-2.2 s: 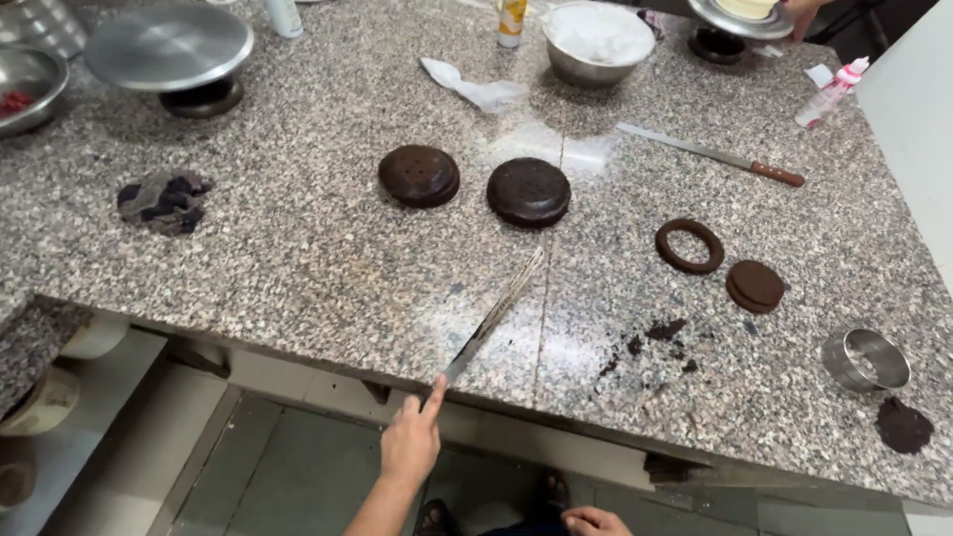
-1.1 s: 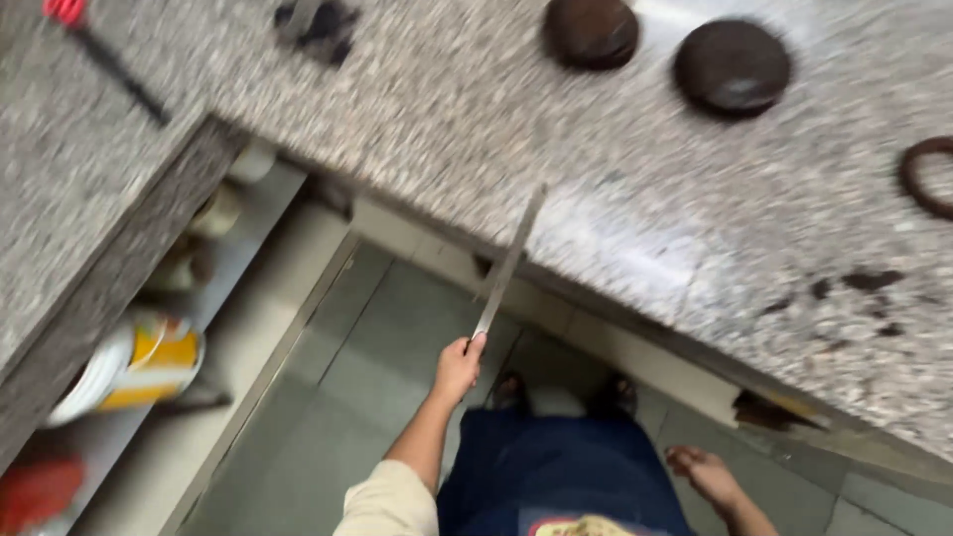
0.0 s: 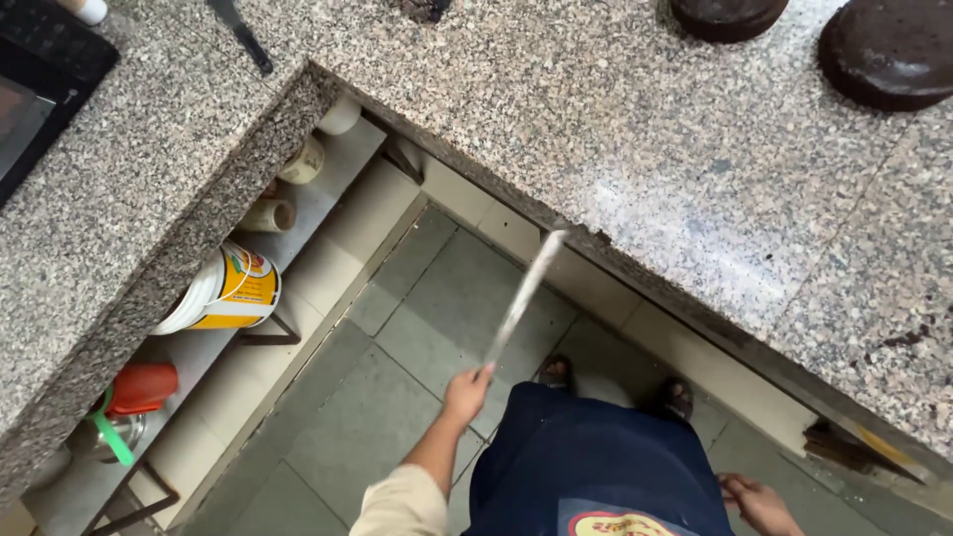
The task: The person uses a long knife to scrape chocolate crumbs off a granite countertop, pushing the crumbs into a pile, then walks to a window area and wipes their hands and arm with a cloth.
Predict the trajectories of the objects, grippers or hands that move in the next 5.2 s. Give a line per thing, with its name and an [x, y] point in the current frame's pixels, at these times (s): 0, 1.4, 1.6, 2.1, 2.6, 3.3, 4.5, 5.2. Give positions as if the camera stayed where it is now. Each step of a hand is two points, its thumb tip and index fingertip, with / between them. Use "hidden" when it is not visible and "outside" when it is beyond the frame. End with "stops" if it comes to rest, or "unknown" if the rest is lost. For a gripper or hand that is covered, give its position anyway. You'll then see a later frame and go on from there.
long palette knife with black handle: [518, 307] [546, 115] [589, 122] [455, 382] [414, 411] [449, 236] outside [853, 241]
left hand: [491, 366]/[487, 388] [526, 216]/[529, 240] [550, 221]/[545, 254] [452, 413]/[454, 443] [425, 451]/[440, 479] [437, 311]/[445, 337] [884, 371]/[847, 408] [756, 338]/[747, 372]
right hand: [726, 475]/[717, 476] [714, 418]/[705, 419] [728, 455]/[721, 455] [663, 316]/[662, 255] [574, 227]/[533, 166] [556, 142]/[556, 93] outside/[943, 256] [809, 371]/[852, 303]

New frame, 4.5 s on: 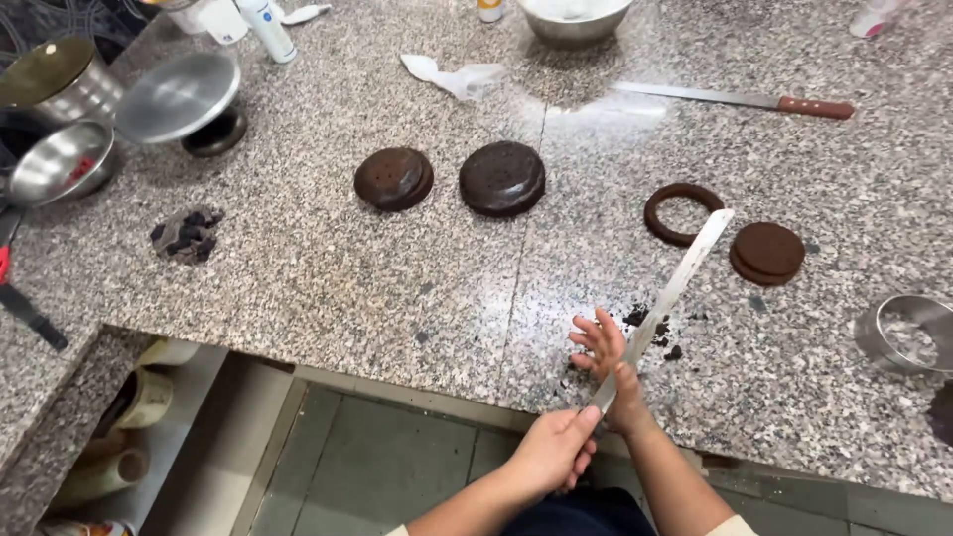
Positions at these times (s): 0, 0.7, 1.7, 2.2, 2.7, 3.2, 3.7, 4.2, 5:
long palette knife with black handle: [652, 320] [543, 320] [428, 431] [388, 392] [324, 476] [524, 447] [486, 418] [571, 396] [552, 351]
clump of chocolate cake crumbs: [649, 328] [649, 328] [649, 328] [649, 328] [649, 328] [649, 328] [649, 328] [643, 337] [700, 355]
left hand: [591, 409]/[588, 449] [512, 417]/[524, 448] [362, 530]/[358, 492] [360, 463]/[359, 482] outside outside [455, 526]/[457, 513] [516, 485]/[514, 443] [504, 428]/[509, 392]
right hand: [625, 365]/[601, 310] [553, 430]/[567, 363] outside/[581, 525] [560, 516]/[563, 507] [520, 468]/[517, 458] [558, 414]/[563, 384] [706, 368]/[708, 351] [725, 351]/[713, 354] [731, 370]/[723, 363]

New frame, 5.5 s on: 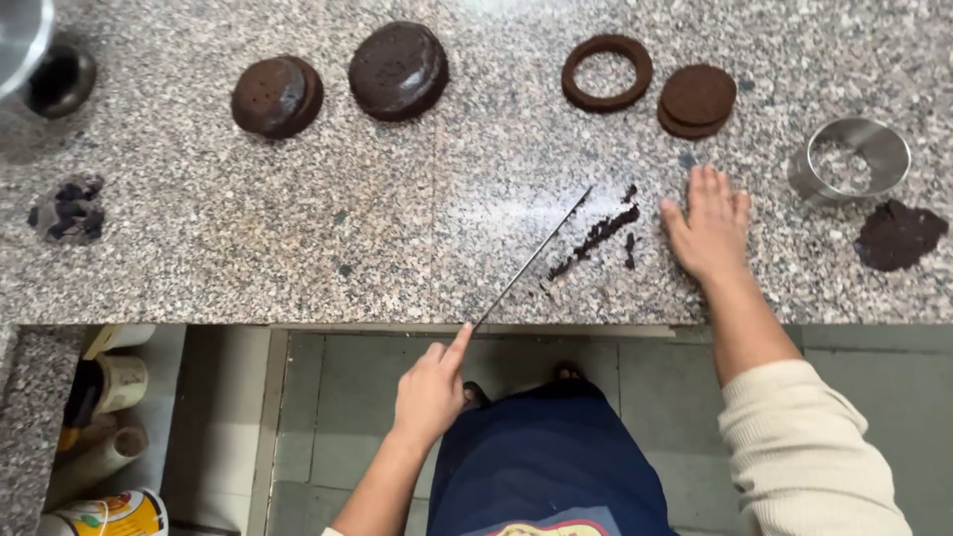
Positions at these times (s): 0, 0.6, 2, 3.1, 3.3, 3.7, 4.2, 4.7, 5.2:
long palette knife with black handle: [523, 270] [469, 275] [458, 278] [448, 277] [547, 262] [502, 204] [500, 261] [503, 284] [452, 288]
clump of chocolate cake crumbs: [605, 234] [579, 245] [564, 245] [629, 231] [624, 226] [624, 226] [624, 226] [624, 210] [641, 190]
left hand: [456, 369]/[467, 325] [450, 380]/[437, 346] [452, 389]/[438, 352] [440, 377]/[431, 346] [491, 348]/[493, 310] [466, 279]/[469, 251] [443, 360]/[447, 311] [469, 385]/[464, 346] [457, 403]/[438, 369]
right hand: [668, 196]/[700, 163] [594, 211]/[604, 167] [585, 245]/[575, 219] [637, 233]/[642, 214] [677, 224]/[674, 209] [744, 240]/[722, 239] [724, 273]/[710, 266] [619, 217]/[625, 195] [653, 192]/[651, 180]

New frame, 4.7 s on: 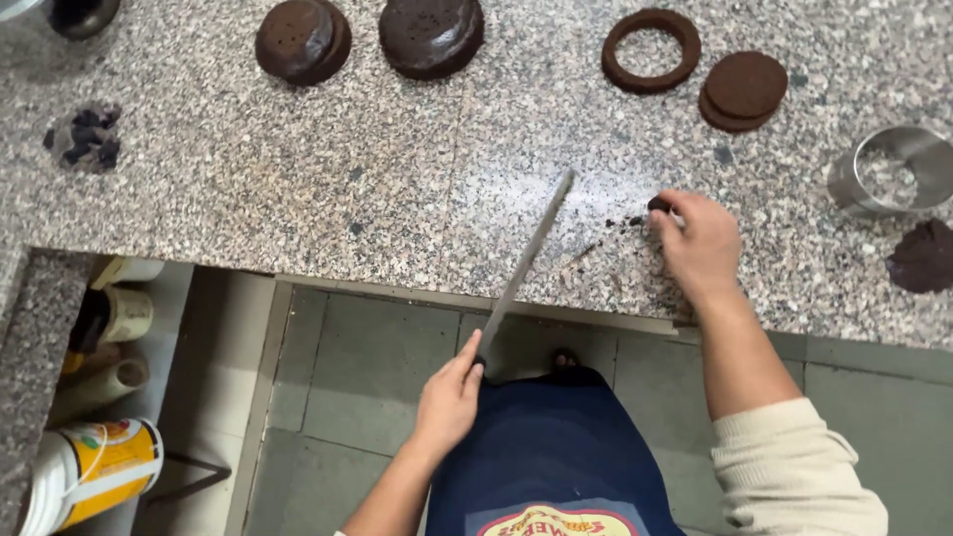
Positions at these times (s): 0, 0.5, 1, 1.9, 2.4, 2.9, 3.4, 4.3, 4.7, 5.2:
long palette knife with black handle: [521, 271] [469, 270] [601, 272] [574, 324] [718, 383] [672, 395] [542, 222] [484, 227] [480, 430] [549, 390]
clump of chocolate cake crumbs: [658, 207] [680, 188] [668, 362] [662, 345] [732, 361] [754, 364] [751, 380] [721, 397] [654, 354] [617, 344]
left hand: [477, 369]/[475, 330] [462, 386]/[447, 350] [527, 364]/[535, 322] [546, 407]/[538, 368] [638, 479]/[645, 426] [607, 483]/[615, 432] [509, 335]/[513, 296] [484, 316]/[492, 337] [475, 471]/[482, 496] [508, 471]/[493, 488]
right hand: [652, 214]/[661, 191] [692, 191]/[691, 178] [690, 331]/[673, 342] [673, 314]/[644, 323] [748, 332]/[712, 335] [776, 340]/[741, 337] [781, 356]/[747, 349] [743, 374]/[711, 371] [670, 329]/[642, 333] [629, 317]/[606, 321]

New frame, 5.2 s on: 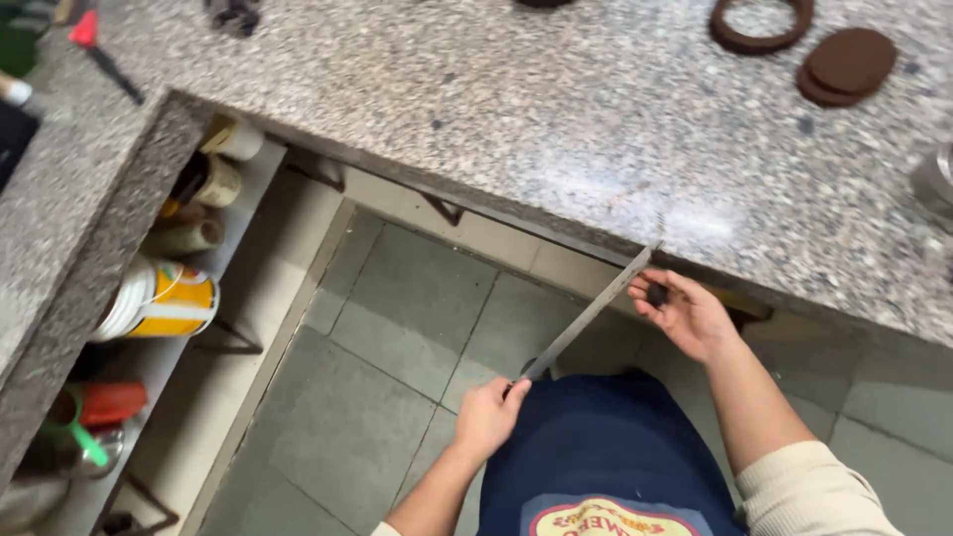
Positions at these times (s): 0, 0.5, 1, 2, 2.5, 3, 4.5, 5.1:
long palette knife with black handle: [579, 322] [609, 309] [579, 168] [679, 121] [646, 257] [690, 296] [447, 194] [615, 276]
clump of chocolate cake crumbs: [657, 293] [776, 281] [764, 366] [896, 420] [873, 373] [910, 385] [802, 423] outside
left hand: [523, 381]/[504, 397] [538, 383]/[530, 402] [537, 235]/[543, 203] [607, 188]/[619, 155] [582, 319]/[618, 284] [621, 331]/[664, 298] [443, 244]/[439, 217] [590, 329]/[592, 295]
right hand: [675, 274]/[650, 276] [795, 262]/[788, 250] [779, 350]/[765, 340] [920, 410]/[894, 400] [898, 367]/[887, 353] [935, 381]/[924, 366] [829, 422]/[816, 413] outside

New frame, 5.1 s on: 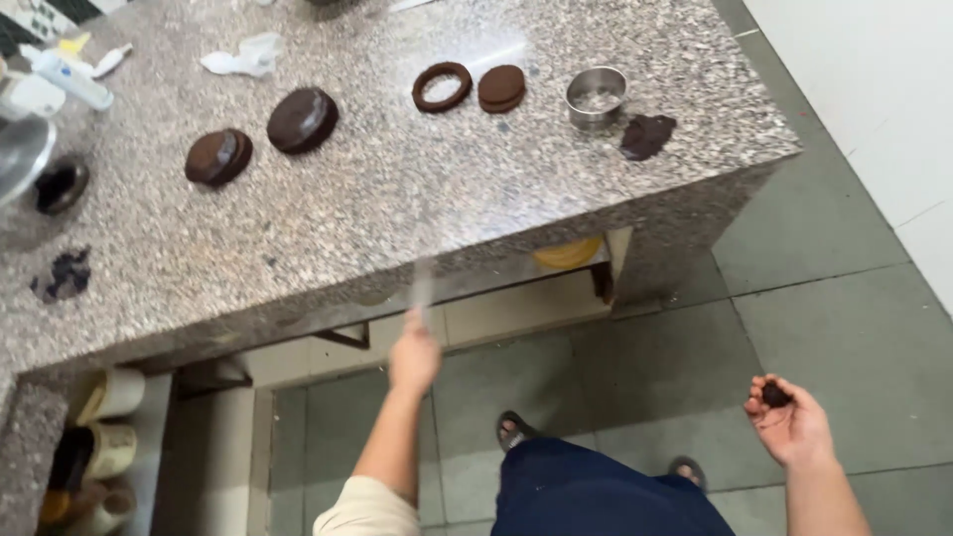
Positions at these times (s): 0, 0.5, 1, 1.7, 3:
long palette knife with black handle: [424, 283] [453, 213] [484, 304] [421, 344] [813, 364]
clump of chocolate cake crumbs: [774, 393] hidden hidden [700, 388] outside
left hand: [429, 330]/[420, 306] [457, 290]/[446, 262] [470, 396]/[463, 357] [427, 386]/[439, 413] [718, 372]/[686, 380]
right hand: [783, 378]/[771, 375] [864, 435]/[846, 447] unknown

